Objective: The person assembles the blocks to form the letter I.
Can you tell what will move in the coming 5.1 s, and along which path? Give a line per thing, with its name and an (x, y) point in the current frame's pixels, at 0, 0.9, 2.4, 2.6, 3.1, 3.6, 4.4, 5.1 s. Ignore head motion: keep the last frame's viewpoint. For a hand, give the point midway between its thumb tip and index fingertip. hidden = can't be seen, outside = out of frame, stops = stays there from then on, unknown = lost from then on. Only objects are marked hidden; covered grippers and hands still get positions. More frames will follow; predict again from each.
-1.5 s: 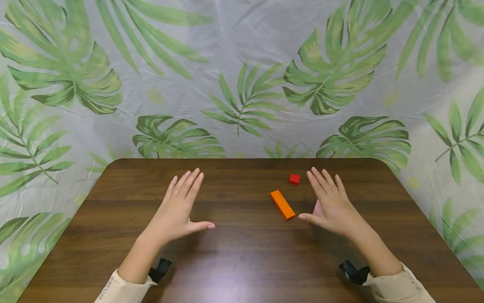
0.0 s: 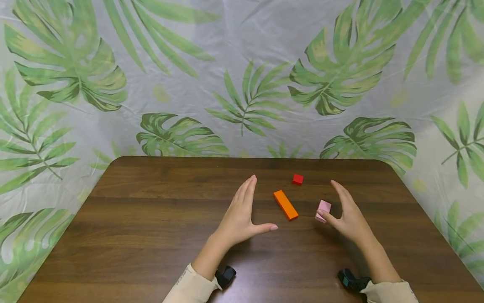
long orange block: (286, 205) (286, 205) (286, 205) (287, 204) (286, 205) (284, 204) (276, 205) (261, 207)
right hand: (327, 196) (327, 203) (325, 208) stops

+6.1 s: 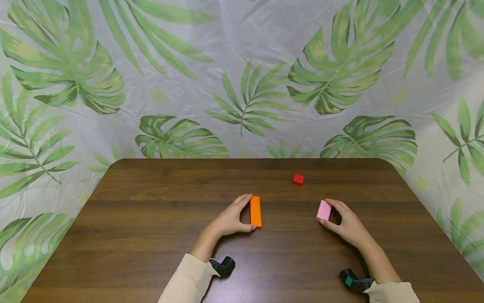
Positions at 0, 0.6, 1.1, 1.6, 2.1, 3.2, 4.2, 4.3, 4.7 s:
pink block: (324, 210) (324, 210) (324, 210) (323, 211) (320, 209) (299, 214) (277, 230) (276, 231) (269, 236)

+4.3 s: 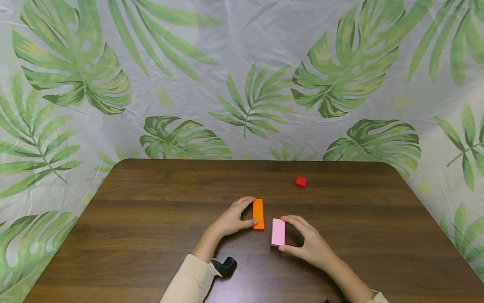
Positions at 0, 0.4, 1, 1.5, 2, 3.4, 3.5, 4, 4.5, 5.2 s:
pink block: (278, 233) (271, 238) (264, 247) (261, 249) (261, 250) (260, 242) stops
right hand: (283, 232) (276, 236) (267, 245) (265, 246) (263, 250) (264, 244) stops

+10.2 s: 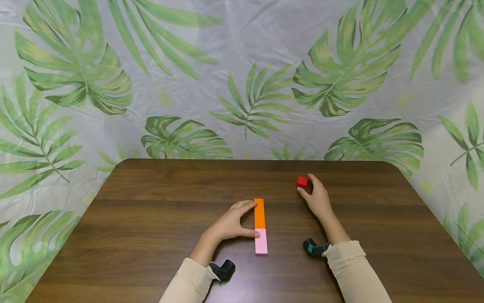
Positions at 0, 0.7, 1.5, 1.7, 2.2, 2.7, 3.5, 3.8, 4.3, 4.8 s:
small red block: (302, 181) (301, 182) (299, 182) (298, 182) (296, 182) (291, 182) (278, 182) (274, 183) (268, 184) (263, 185)
right hand: (306, 180) (305, 182) (303, 182) (302, 181) (300, 181) (295, 181) (283, 182) (278, 182) (272, 183) (268, 184)

